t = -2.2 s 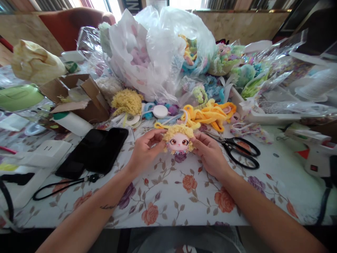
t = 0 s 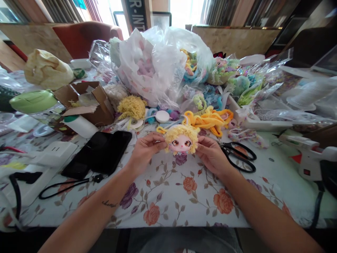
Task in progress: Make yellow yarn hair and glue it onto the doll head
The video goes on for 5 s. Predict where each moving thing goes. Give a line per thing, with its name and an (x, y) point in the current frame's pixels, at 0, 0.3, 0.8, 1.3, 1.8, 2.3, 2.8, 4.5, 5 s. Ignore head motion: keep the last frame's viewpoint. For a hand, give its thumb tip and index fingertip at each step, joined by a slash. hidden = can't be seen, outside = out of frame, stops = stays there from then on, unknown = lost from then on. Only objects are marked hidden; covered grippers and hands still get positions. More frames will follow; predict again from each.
doll head with white cap: (181, 143) (181, 143) (179, 142) (173, 140) (172, 139) (168, 137) (174, 142) (158, 130) (158, 132)
yellow yarn hair strip: (182, 131) (182, 134) (180, 131) (176, 129) (174, 129) (173, 127) (176, 142) (184, 158) (184, 158)
white hot glue gun: (308, 150) (308, 150) (308, 150) (308, 150) (308, 150) (308, 150) (308, 150) hidden (192, 149)
left hand: (168, 145)/(165, 142) (169, 146)/(166, 143) (167, 142)/(164, 141) (162, 137)/(163, 136) (164, 138)/(162, 135) (169, 139)/(160, 128) (177, 154)/(167, 129) (162, 141)/(154, 119) (160, 140)/(155, 120)
right hand: (195, 144)/(196, 143) (195, 146)/(198, 143) (192, 145)/(193, 144) (186, 146)/(188, 144) (183, 145)/(185, 143) (180, 146)/(181, 147) (183, 147)/(185, 142) unknown

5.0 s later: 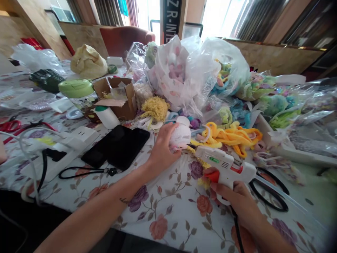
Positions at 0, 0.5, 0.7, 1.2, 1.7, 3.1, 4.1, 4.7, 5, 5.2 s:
left hand: (179, 147)/(179, 125) (180, 150)/(182, 128) (180, 150)/(182, 128) (182, 152)/(183, 129) (183, 151)/(183, 129) stops
right hand: (210, 180)/(211, 188) (210, 180)/(213, 195) (209, 177)/(212, 194) (208, 178)/(211, 191) (207, 179)/(212, 198) (209, 180)/(214, 198) (211, 180)/(218, 201) (211, 180)/(216, 199) (208, 180)/(212, 200) (210, 179)/(215, 198)

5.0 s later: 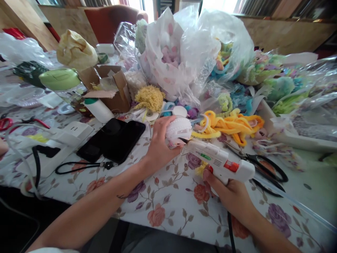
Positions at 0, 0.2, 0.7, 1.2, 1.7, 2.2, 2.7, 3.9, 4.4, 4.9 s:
white hot glue gun: (221, 162) (226, 162) (220, 163) (227, 161) (226, 161) (228, 161) (223, 162) (228, 160) (226, 161) (225, 161)
right hand: (205, 171)/(209, 189) (208, 169)/(212, 187) (203, 170)/(208, 189) (210, 168)/(213, 181) (208, 169)/(212, 184) (210, 168)/(212, 179) (206, 169)/(212, 190) (210, 167)/(213, 181) (209, 168)/(209, 179) (208, 168)/(212, 189)

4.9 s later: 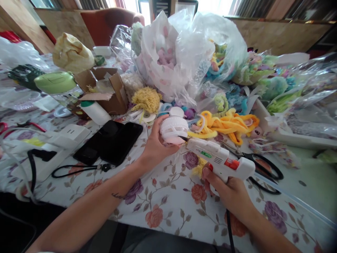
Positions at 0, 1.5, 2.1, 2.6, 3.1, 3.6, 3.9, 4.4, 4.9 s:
white hot glue gun: (221, 160) (217, 161) (218, 161) (218, 161) (221, 159) (219, 159) (220, 160) (213, 162) (220, 160)
left hand: (181, 145)/(169, 117) (182, 144)/(168, 117) (180, 144)/(166, 117) (177, 142)/(162, 117) stops

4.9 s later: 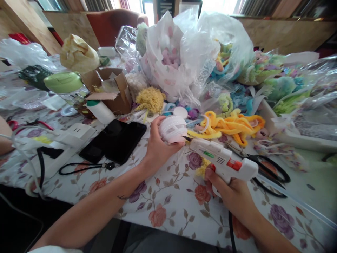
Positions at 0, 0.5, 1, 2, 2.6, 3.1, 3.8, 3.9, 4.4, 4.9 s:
right hand: (205, 170)/(210, 188) (204, 170)/(209, 187) (208, 168)/(207, 175) (205, 171)/(214, 190) (204, 170)/(211, 189) (204, 171)/(210, 187) (209, 168)/(216, 188) (210, 168)/(216, 187) (208, 169)/(215, 190) (211, 167)/(213, 180)

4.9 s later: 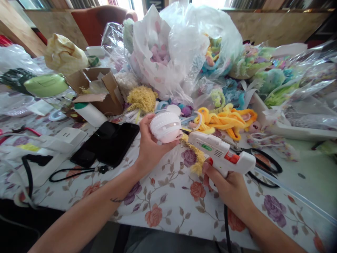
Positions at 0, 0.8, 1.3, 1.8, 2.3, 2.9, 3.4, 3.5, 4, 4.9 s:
white hot glue gun: (222, 154) (222, 153) (223, 155) (222, 155) (224, 152) (224, 152) (224, 152) (224, 152) (231, 152) (213, 160)
left hand: (181, 143)/(156, 117) (181, 143)/(156, 117) (180, 142)/(157, 116) (181, 143)/(157, 117) (180, 142)/(157, 117) (180, 142)/(158, 117) (179, 141)/(157, 117) (179, 141)/(157, 117) (177, 141)/(155, 113) (169, 142)/(166, 118)
right hand: (204, 163)/(207, 176) (204, 163)/(207, 176) (203, 164)/(203, 174) (203, 163)/(204, 174) (205, 162)/(206, 176) (204, 162)/(206, 176) (205, 163)/(208, 180) (206, 162)/(210, 183) (211, 160)/(204, 161) (197, 169)/(203, 180)

